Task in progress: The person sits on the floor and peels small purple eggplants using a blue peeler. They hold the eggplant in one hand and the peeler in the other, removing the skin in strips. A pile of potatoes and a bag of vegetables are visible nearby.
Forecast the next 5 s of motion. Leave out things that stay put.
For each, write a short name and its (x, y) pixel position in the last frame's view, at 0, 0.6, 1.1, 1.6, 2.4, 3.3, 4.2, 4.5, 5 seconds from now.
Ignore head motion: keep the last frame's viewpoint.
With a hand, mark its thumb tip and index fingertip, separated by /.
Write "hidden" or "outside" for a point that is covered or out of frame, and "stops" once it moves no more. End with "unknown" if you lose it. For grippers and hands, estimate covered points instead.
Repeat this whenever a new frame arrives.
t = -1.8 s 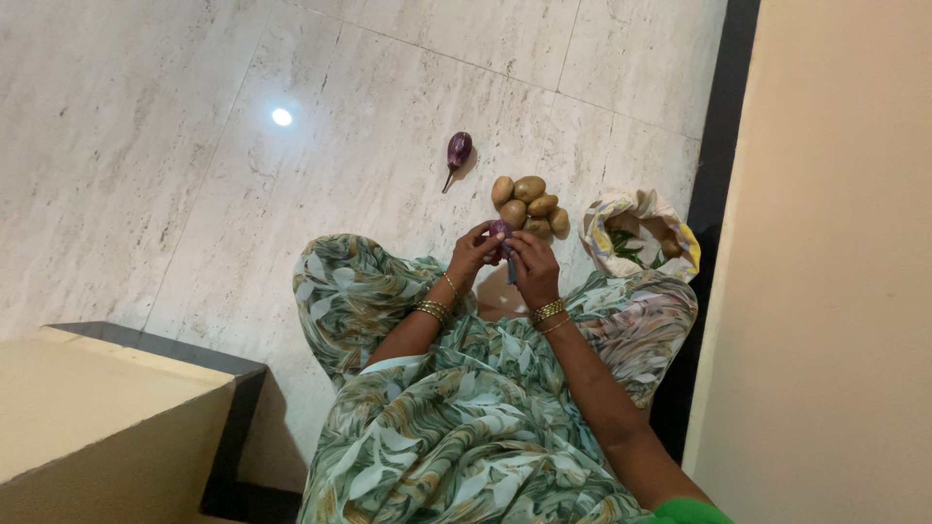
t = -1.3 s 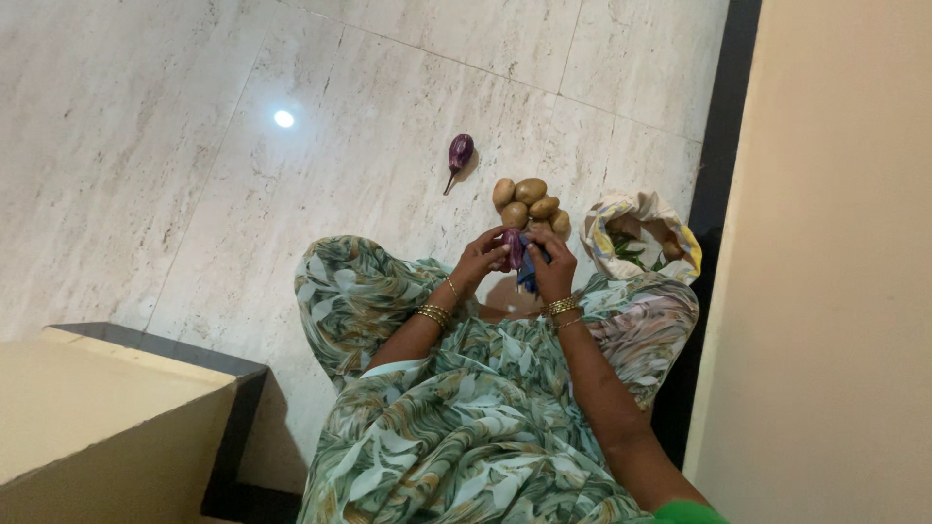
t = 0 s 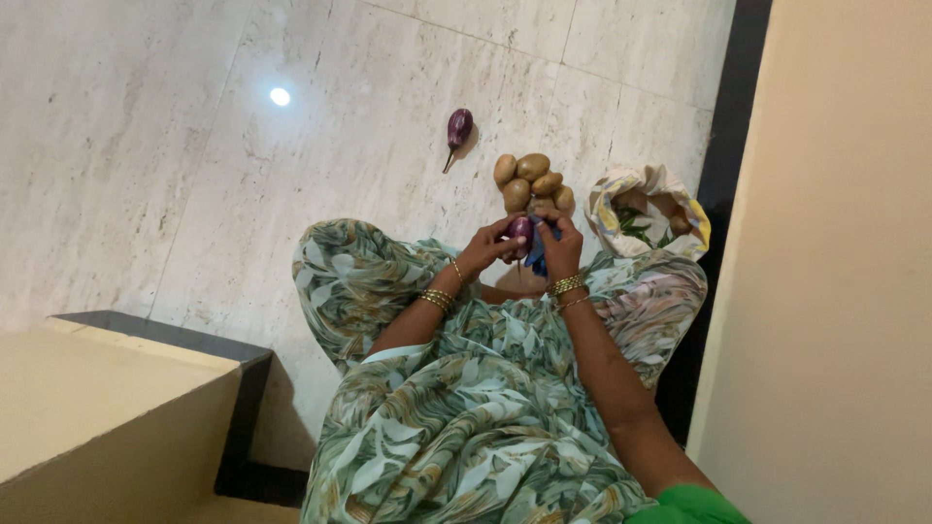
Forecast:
small purple eggplant: (521, 234) (522, 230) (505, 210) (496, 203) (490, 211) (514, 229) (507, 219) (504, 214) (490, 209)
blue checked cloth: (539, 250) (537, 245) (521, 239) (511, 245) (507, 247) (531, 241) (523, 242) (515, 244) (506, 251)
left hand: (523, 241)/(525, 217) (523, 238)/(525, 214) (508, 218)/(504, 193) (498, 211)/(492, 187) (494, 210)/(492, 197) (519, 234)/(523, 216) (506, 222)/(505, 203) (503, 219)/(505, 205) (493, 213)/(492, 197)
right hand: (538, 222)/(539, 213) (543, 218)/(542, 210) (526, 225)/(525, 218) (516, 234)/(512, 225) (510, 238)/(505, 228) (536, 220)/(536, 214) (528, 226)/(528, 217) (521, 230)/(519, 220) (506, 239)/(503, 232)

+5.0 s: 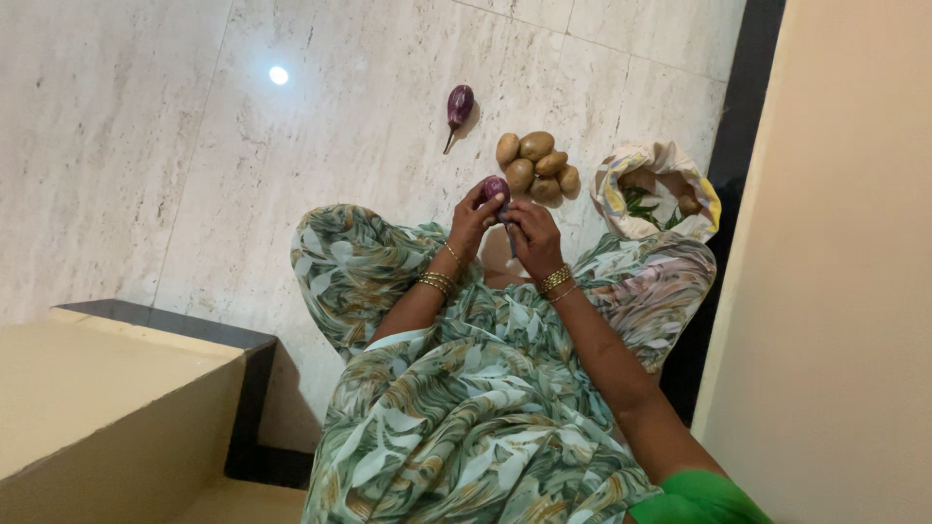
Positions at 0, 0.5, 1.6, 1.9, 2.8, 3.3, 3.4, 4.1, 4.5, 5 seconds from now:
small purple eggplant: (495, 192) (518, 206) (509, 202) (511, 203) (499, 194) (499, 193) (493, 190) (497, 191) (530, 221) (510, 204)
blue checked cloth: (511, 236) (536, 228) (527, 226) (532, 229) (513, 232) (517, 230) (506, 214) (506, 217) (543, 235) (525, 224)
left hand: (498, 197)/(497, 179) (517, 210)/(515, 188) (512, 206)/(511, 187) (511, 208)/(509, 187) (505, 200)/(500, 183) (502, 197)/(497, 179) (496, 194)/(490, 178) (499, 194)/(495, 179) (526, 228)/(528, 204) (512, 206)/(510, 185)
right hand: (511, 224)/(508, 216) (539, 205)/(539, 197) (530, 212)/(530, 205) (535, 207)/(536, 199) (519, 219)/(516, 211) (521, 218)/(517, 209) (510, 224)/(506, 216) (514, 222)/(510, 213) (546, 203)/(545, 193) (531, 210)/(528, 202)

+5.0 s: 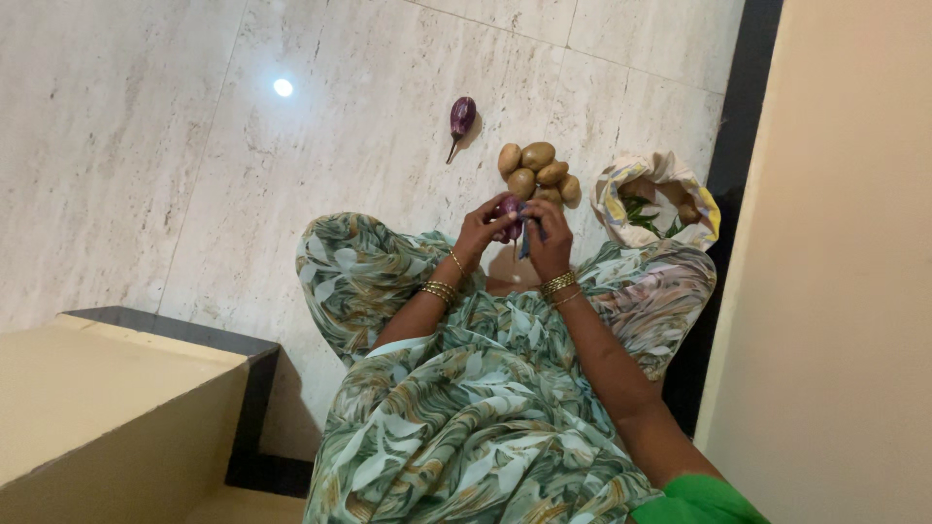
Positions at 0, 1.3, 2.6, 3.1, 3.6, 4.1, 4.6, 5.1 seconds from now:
small purple eggplant: (511, 214) (506, 209) (506, 210) (494, 199) (530, 229) (450, 153) (438, 113) (454, 125)
blue checked cloth: (526, 234) (524, 237) (519, 237) (505, 228) (544, 243) (518, 234) (531, 231) (628, 203)
left hand: (512, 216)/(511, 195) (509, 213)/(510, 198) (507, 210)/(509, 197) (494, 199)/(489, 188) (527, 235)/(529, 212) (460, 153)/(441, 143) (436, 148)/(426, 107) (492, 181)/(493, 154)
right hand: (531, 221)/(529, 212) (529, 223)/(526, 215) (526, 223)/(524, 215) (509, 234)/(506, 226) (549, 214)/(549, 206) (523, 223)/(520, 215) (535, 215)/(533, 207) (637, 168)/(637, 161)

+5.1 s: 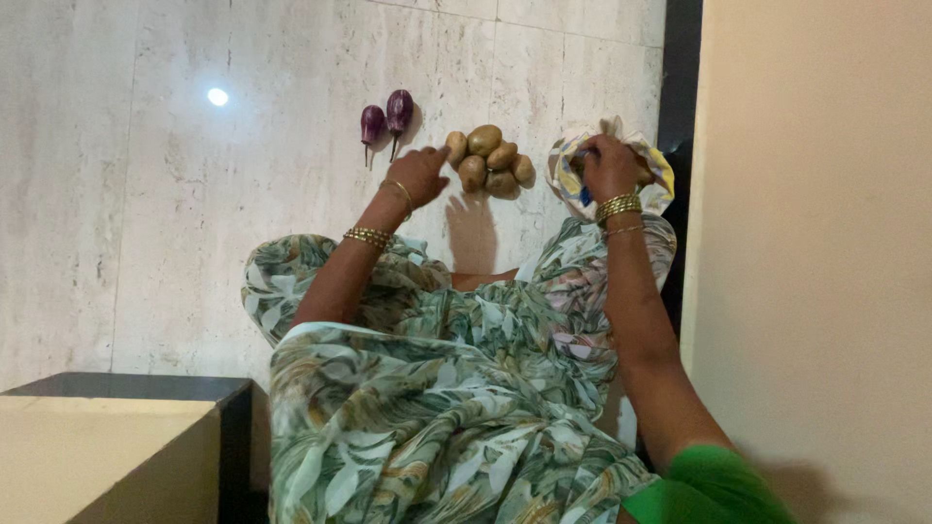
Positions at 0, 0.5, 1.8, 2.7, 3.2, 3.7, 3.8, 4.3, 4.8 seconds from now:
blue checked cloth: (584, 189) hidden hidden (537, 261) (537, 200) (516, 213) (513, 213) (514, 227) (506, 231)
striped purple eggplant with long stem: hidden hidden hidden (492, 230) (469, 222) (487, 226) (482, 226) (488, 251) (476, 248)
left hand: (445, 182)/(443, 154) (441, 479)/(445, 456) (485, 231)/(482, 216) (496, 221)/(504, 216) (471, 193)/(475, 200) (496, 194)/(496, 188) (486, 194)/(487, 188) (492, 213)/(502, 211) (483, 207)/(488, 207)
right hand: (589, 154)/(588, 147) (603, 191)/(608, 183) (597, 182)/(597, 178) (495, 244)/(494, 226) (547, 176)/(538, 165) (551, 186)/(531, 169) (548, 195)/(533, 177) (537, 224)/(531, 213) (514, 252)/(532, 220)

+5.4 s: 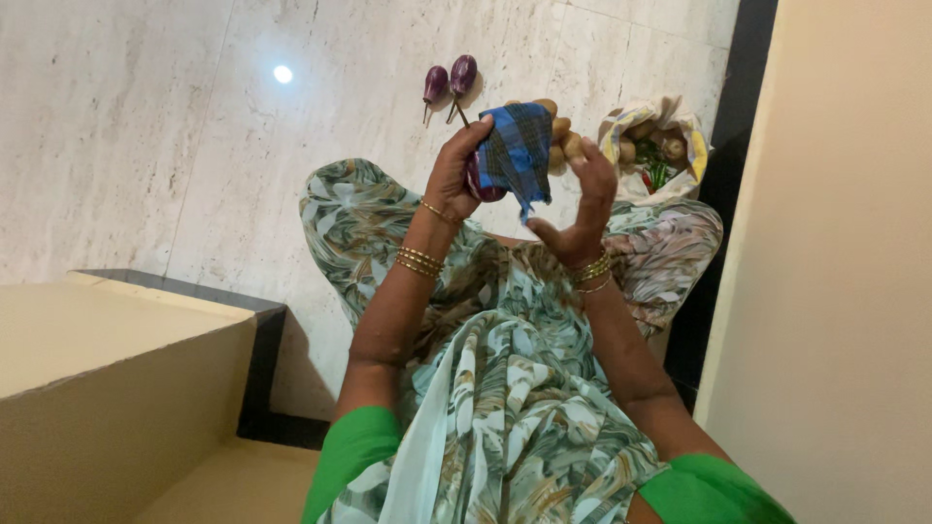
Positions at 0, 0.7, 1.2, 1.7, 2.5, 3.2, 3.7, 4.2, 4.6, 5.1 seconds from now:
blue checked cloth: (517, 150) (564, 157) (569, 150) (576, 141) (536, 141) (543, 155) (535, 144) (536, 169) (541, 164) (507, 198)
striped purple eggplant with long stem: (484, 179) (485, 202) (493, 203) (501, 189) (497, 175) (484, 179) (482, 179) (490, 195) (496, 206) (478, 217)
left hand: (486, 116)/(503, 118) (516, 169)/(505, 174) (478, 145)/(522, 157) (514, 150)/(518, 138) (500, 124)/(507, 116) (494, 122)/(509, 124) (509, 151)/(485, 78) (507, 170)/(508, 144) (515, 167)/(512, 159) (476, 189)/(482, 191)
right hand: (524, 220)/(577, 159) (612, 93)/(624, 114) (635, 90)/(620, 95) (650, 97)/(638, 96) (564, 114)/(571, 103) (559, 142)/(555, 130) (552, 145)/(559, 103) (554, 175)/(562, 160) (546, 168)/(558, 146) (513, 207)/(511, 192)

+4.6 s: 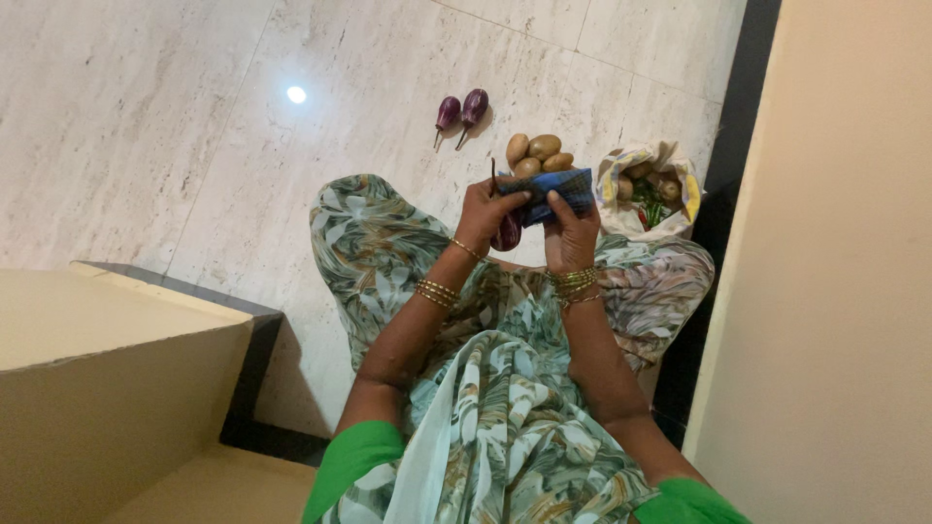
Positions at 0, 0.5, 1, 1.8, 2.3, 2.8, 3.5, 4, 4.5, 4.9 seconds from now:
blue checked cloth: (550, 194) (516, 224) (502, 228) (526, 219) (510, 214) (509, 211) (522, 223) (538, 237) (529, 230) (513, 217)
striped purple eggplant with long stem: (505, 230) (486, 241) (492, 244) (508, 228) (505, 229) (502, 219) (507, 218) (519, 231) (517, 229) (501, 214)
left hand: (527, 195)/(523, 188) (486, 214)/(492, 217) (486, 211)/(502, 211) (507, 222)/(513, 219) (507, 220)/(513, 209) (505, 220)/(506, 205) (504, 219)/(505, 204) (516, 232)/(518, 217) (512, 224)/(519, 215) (493, 209)/(500, 199)
right hand: (556, 198)/(568, 178) (522, 233)/(521, 218) (502, 232)/(497, 214) (525, 219)/(529, 207) (516, 224)/(516, 202) (517, 224)/(514, 206) (529, 223)/(525, 206) (538, 220)/(536, 207) (535, 224)/(534, 210) (522, 229)/(518, 214)

